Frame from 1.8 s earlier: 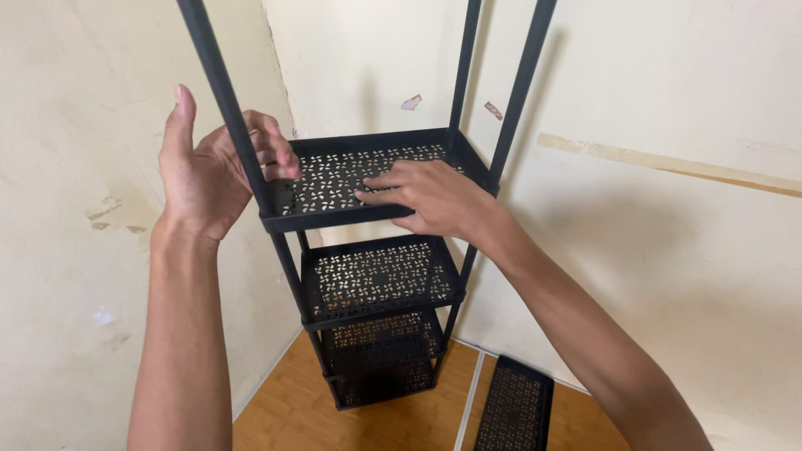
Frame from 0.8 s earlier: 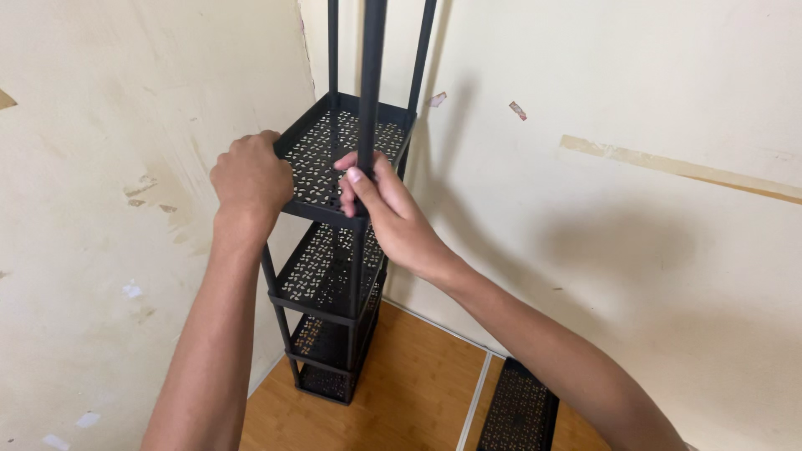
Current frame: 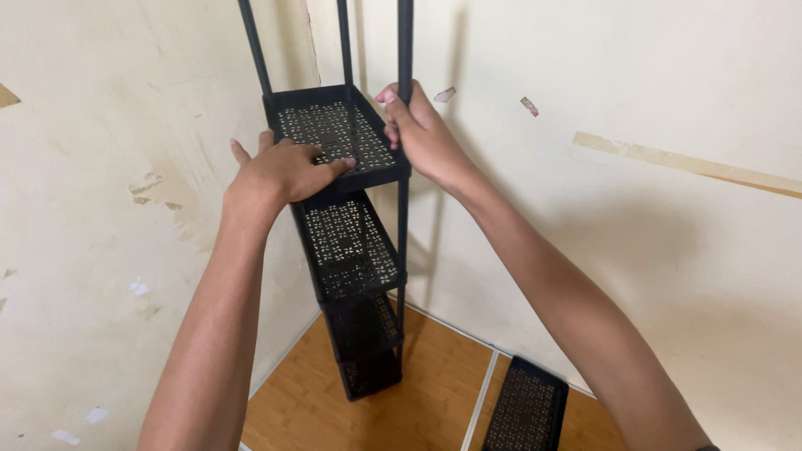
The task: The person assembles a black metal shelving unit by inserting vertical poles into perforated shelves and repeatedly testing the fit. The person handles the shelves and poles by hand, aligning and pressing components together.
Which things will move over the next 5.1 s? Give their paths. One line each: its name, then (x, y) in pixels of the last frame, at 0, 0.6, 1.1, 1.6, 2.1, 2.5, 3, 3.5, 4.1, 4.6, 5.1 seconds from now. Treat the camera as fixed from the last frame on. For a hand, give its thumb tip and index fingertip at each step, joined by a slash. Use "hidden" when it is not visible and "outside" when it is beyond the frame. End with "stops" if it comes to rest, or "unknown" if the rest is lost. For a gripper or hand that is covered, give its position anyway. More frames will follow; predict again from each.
black tiered shelving unit with poles: (348, 207) (354, 218) (360, 216) (363, 218) (360, 214) (359, 215) (356, 212) (362, 216) stops
left hand: (351, 164)/(320, 165) (378, 153)/(364, 123) (385, 158)/(372, 136) (386, 156)/(373, 135) (384, 158)/(371, 136) stops
right hand: (389, 96)/(380, 104) (438, 73)/(441, 109) (447, 86)/(471, 113) (455, 68)/(450, 82) (454, 0)/(469, 47) (469, 7)/(477, 52) (464, 30)/(461, 34) (453, 31)/(458, 75) outside/(455, 18) outside (450, 31)/(457, 29)

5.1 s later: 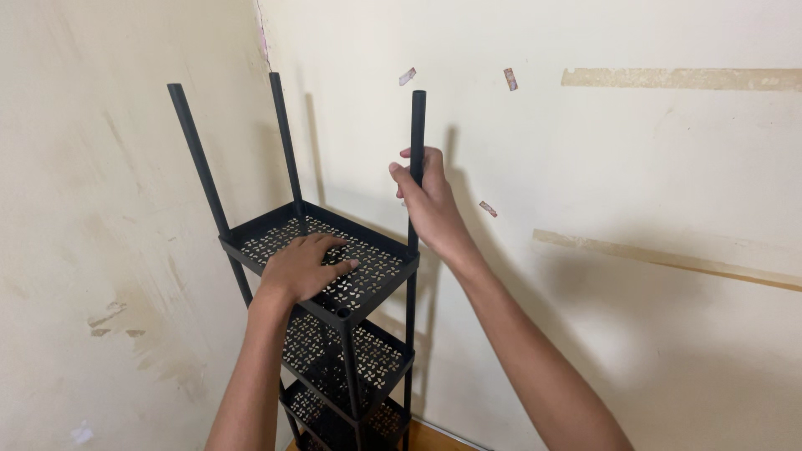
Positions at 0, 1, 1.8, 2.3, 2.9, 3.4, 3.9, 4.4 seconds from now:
right hand: (396, 165)/(404, 162) (402, 204)/(429, 223) (404, 190)/(410, 217) (414, 190)/(414, 196) (410, 195)/(421, 222) (413, 194)/(410, 214) (411, 192)/(427, 217) (413, 190)/(409, 221)

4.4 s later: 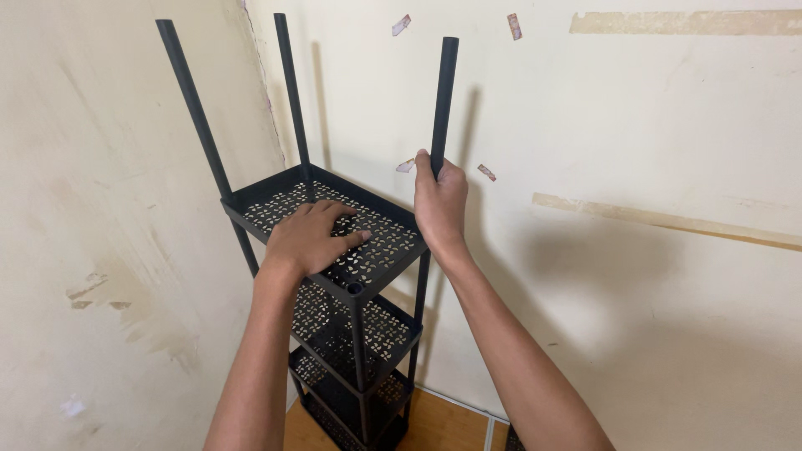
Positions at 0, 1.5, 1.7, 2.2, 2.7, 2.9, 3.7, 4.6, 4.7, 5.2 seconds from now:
right hand: (421, 150)/(417, 185) (420, 149)/(440, 176) (421, 150)/(439, 178) (421, 158)/(419, 181) (421, 162)/(443, 193) (423, 162)/(443, 193) (428, 165)/(426, 182) (429, 159)/(425, 178) (428, 158)/(425, 172) (419, 156)/(429, 187)

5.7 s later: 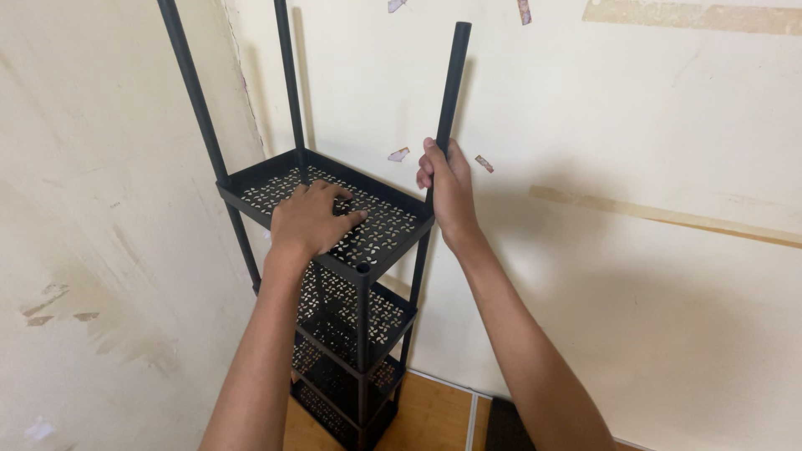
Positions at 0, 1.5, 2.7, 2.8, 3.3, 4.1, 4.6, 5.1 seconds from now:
black tiered shelving unit with poles: (341, 271) (346, 274) (347, 277) (348, 279) (351, 280) (345, 278) (335, 286) (316, 303)
left hand: (365, 216)/(345, 198) (368, 223)/(348, 203) (366, 228)/(347, 207) (364, 228)/(346, 207) (367, 227)/(347, 204) (363, 230)/(347, 207) (342, 254)/(342, 227) (256, 234)/(235, 205)
right hand: (428, 139)/(429, 158) (424, 147)/(449, 174) (417, 157)/(445, 188) (422, 157)/(438, 188) (424, 150)/(425, 187) (454, 161)/(430, 195) (363, 191)/(351, 176) (354, 214)/(333, 202)

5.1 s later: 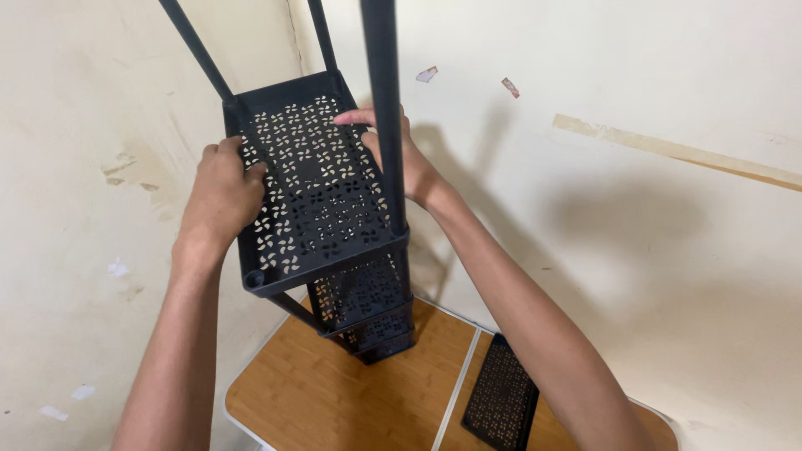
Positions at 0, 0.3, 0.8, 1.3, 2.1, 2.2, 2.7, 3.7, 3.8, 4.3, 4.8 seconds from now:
black tiered shelving unit with poles: (328, 238) (328, 250) (361, 259) (353, 233) (346, 218) (347, 218) (346, 220) (344, 208) (346, 208) (345, 199) (341, 202)
left hand: (259, 164)/(234, 131) (244, 173)/(222, 127) (267, 163)/(268, 133) (173, 91)/(197, 113) (160, 49)/(206, 107) (158, 48)/(204, 108) (138, 49)/(187, 117) outside outside outside outside
right hand: (365, 140)/(342, 127) (367, 125)/(386, 80) (424, 72)/(413, 106) (476, 82)/(462, 137) (511, 47)/(481, 87) (514, 47)/(486, 93) (523, 41)/(494, 91) outside outside outside outside

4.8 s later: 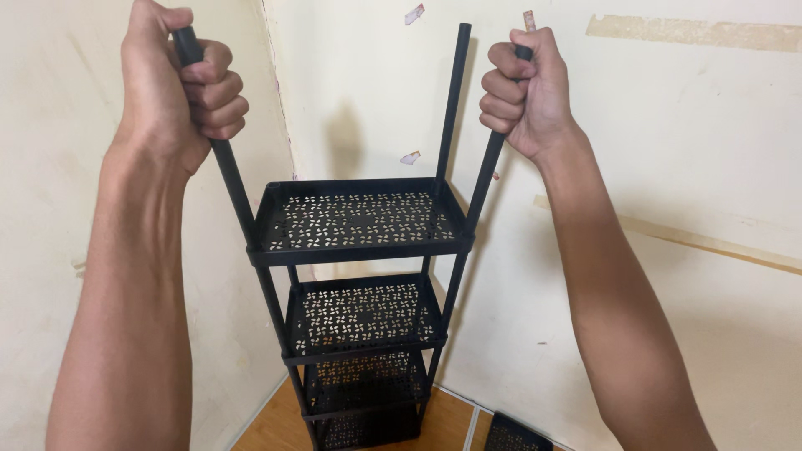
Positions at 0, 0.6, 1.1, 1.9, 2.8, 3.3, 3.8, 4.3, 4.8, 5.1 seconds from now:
black tiered shelving unit with poles: (362, 273) (347, 278) (353, 285) (362, 311) (337, 320) (352, 300) (378, 295) stops
left hand: (166, 3)/(175, 79) (230, 131)/(232, 181) (247, 142)/(216, 185) (147, 160)/(280, 164) (250, 241)/(264, 218) (319, 253)/(326, 223) (387, 235)/(374, 212) (396, 237)/(371, 212) stops
right hand: (518, 23)/(533, 74) (385, 181)/(389, 168) (359, 211)/(371, 217) (363, 310)/(350, 292) (348, 278)/(319, 248) (392, 179)/(389, 200) (456, 150)/(463, 188) (452, 155)/(476, 183) (455, 158)/(466, 180) (461, 154)/(454, 169)

